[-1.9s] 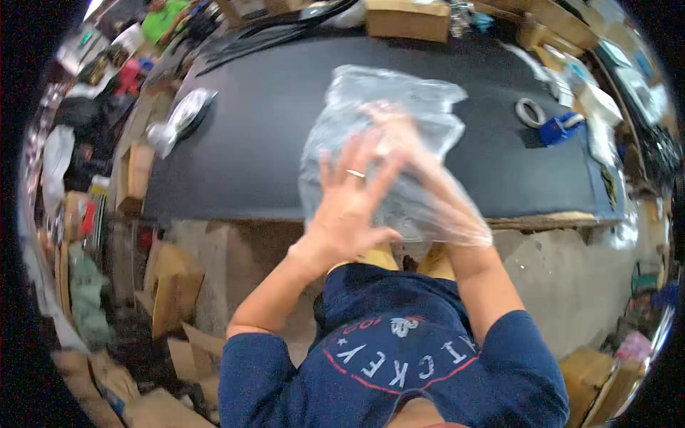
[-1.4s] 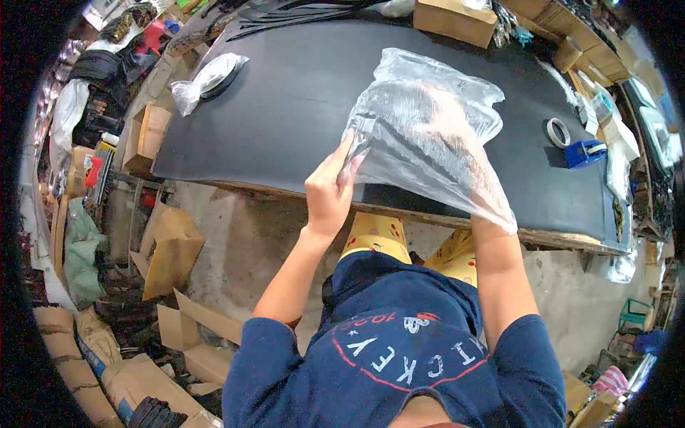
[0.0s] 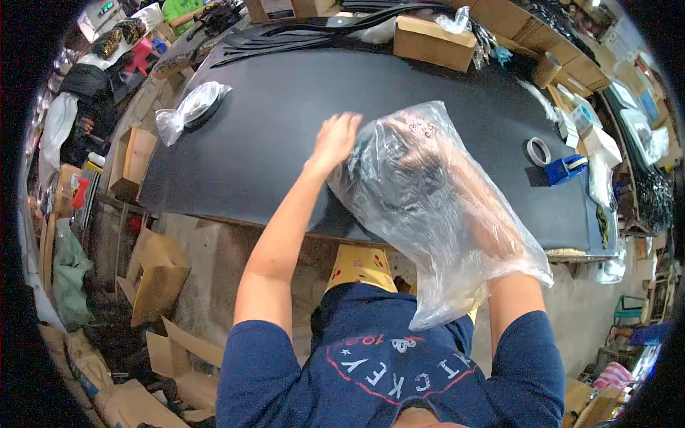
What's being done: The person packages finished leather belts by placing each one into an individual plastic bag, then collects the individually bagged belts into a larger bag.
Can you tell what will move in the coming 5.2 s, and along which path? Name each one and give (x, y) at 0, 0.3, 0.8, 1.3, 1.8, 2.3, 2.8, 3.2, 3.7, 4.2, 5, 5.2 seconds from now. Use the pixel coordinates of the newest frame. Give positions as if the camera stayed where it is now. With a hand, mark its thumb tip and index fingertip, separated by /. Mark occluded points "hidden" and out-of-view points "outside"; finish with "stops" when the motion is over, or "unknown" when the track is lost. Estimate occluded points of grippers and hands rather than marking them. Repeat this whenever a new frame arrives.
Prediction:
clear plastic bag: (433, 203) (441, 203) (441, 200) (446, 201) (451, 186) (450, 186) (450, 188) (444, 187) (462, 195) (469, 189) (460, 188) (464, 193)
coil of black belts: (398, 166) (419, 167) (421, 166) (418, 163) (412, 148) (414, 153) (417, 153) (415, 152) (417, 148) (425, 149) (418, 149) (427, 154)
left hand: (357, 119)/(352, 119) (355, 153)/(350, 158) (362, 102)/(357, 94) (404, 123)/(397, 101) (417, 138)/(392, 93) (418, 139)/(401, 99) (417, 137)/(399, 99) (418, 137)/(397, 99) (417, 133)/(408, 101) stops
right hand: (399, 170)/(387, 122) (411, 160)/(399, 118) (414, 155)/(400, 114) (412, 154)/(408, 108) (412, 139)/(404, 100) (487, 187)/(491, 159) (495, 133)/(503, 123) (440, 140)/(472, 131) (399, 191)/(406, 170) (470, 196)/(474, 188) (424, 157)/(480, 148) (403, 195)/(473, 155)

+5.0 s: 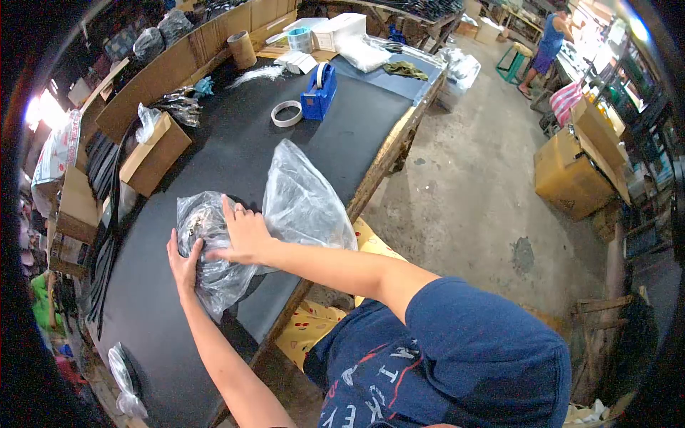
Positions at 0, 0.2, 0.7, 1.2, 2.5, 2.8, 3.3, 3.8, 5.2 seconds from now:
clear plastic bag: (262, 227) (267, 227) (263, 236) (260, 236) (258, 239) (263, 237) (262, 232) (271, 228) (276, 234)
coil of black belts: (214, 244) (215, 246) (212, 245) (213, 244) (213, 247) (215, 249) (210, 254) (211, 249) (212, 267)
left hand: (199, 241)/(174, 228) (198, 242)/(174, 229) (199, 241)/(174, 230) (202, 244)/(173, 229) (207, 249)/(176, 224) (210, 248)/(175, 226) (206, 248)/(176, 225) (211, 248)/(175, 226) (254, 295)/(244, 221)
right hand: (211, 256)/(231, 193) (234, 293)/(228, 210) (234, 277)/(244, 205) (240, 266)/(248, 215) (307, 241)/(299, 233) (404, 188)/(393, 173) (234, 292)/(195, 230) (244, 270)/(235, 202) (252, 257)/(251, 251)

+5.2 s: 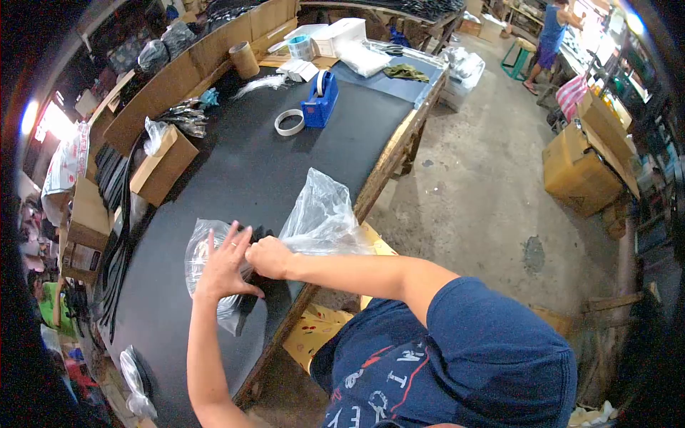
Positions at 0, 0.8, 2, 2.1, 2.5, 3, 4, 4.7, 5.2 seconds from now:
clear plastic bag: (280, 241) (270, 244) (214, 185) (212, 189) (229, 200) (183, 221) (242, 177) (246, 173) (220, 172)
coil of black belts: (219, 273) (229, 285) (251, 294) (254, 297) (253, 287) (226, 274) (241, 238) (254, 269) (245, 245)
left hand: (260, 300)/(249, 229) (252, 271)/(250, 244) (234, 260)/(235, 252) (235, 255)/(238, 252) (190, 241)/(220, 259) (127, 270)/(142, 236) (197, 156)/(203, 151) (209, 138)/(210, 130) (176, 186)/(181, 179)
right hand: (258, 263)/(257, 257) (247, 264)/(238, 258) (214, 278)/(213, 269) (211, 264)/(212, 263) (223, 235)/(207, 230) (286, 290)/(268, 244) (272, 279)/(277, 226) (285, 272)/(297, 282) (339, 371)/(295, 384)

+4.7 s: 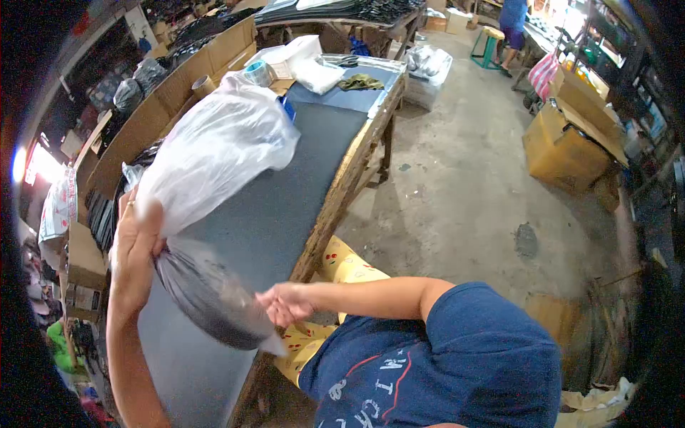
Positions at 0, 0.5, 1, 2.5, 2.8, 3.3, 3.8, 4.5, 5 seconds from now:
clear plastic bag: (198, 214) (179, 215) (208, 233) (211, 268) (208, 279) (227, 272) (236, 274) (234, 235) (346, 118)
coil of black belts: (216, 297) (209, 277) (220, 283) (215, 291) (217, 292) (222, 290) (225, 286) (232, 246) (364, 120)
left hand: (151, 198)/(156, 186) (142, 233)/(149, 225) (175, 254)/(168, 237) (173, 265)/(177, 261) (188, 269)/(192, 269) (205, 281)/(201, 280) (202, 276)/(200, 275) (195, 207)/(198, 210) (265, 73)/(272, 71)
right hand: (256, 297)/(266, 305) (290, 386)/(247, 396) (190, 261)/(139, 259) (177, 262)/(166, 258) (194, 254)/(186, 254) (226, 250)/(251, 243) (304, 243)/(332, 266) (331, 206)/(348, 227) (242, 189)/(245, 207)

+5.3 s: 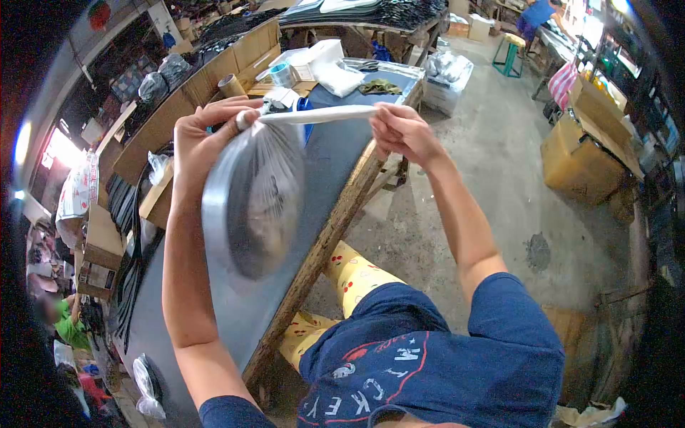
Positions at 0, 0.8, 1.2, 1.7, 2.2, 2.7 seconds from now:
clear plastic bag: (257, 187) (251, 183) (313, 141) (250, 246) (227, 250) (224, 248)
coil of black belts: (253, 205) (248, 199) (321, 152) (255, 259) (230, 254) (229, 256)
left hand: (252, 112)/(254, 106) (247, 121)/(246, 115) (261, 106)/(264, 98) (201, 226)/(202, 227) (191, 230)/(188, 226) (185, 232)/(180, 227)
right hand: (377, 111)/(374, 132) (353, 103)/(355, 126) (262, 182)/(257, 197) (224, 215)/(234, 238) (186, 201)/(189, 202) (195, 180)/(192, 192)

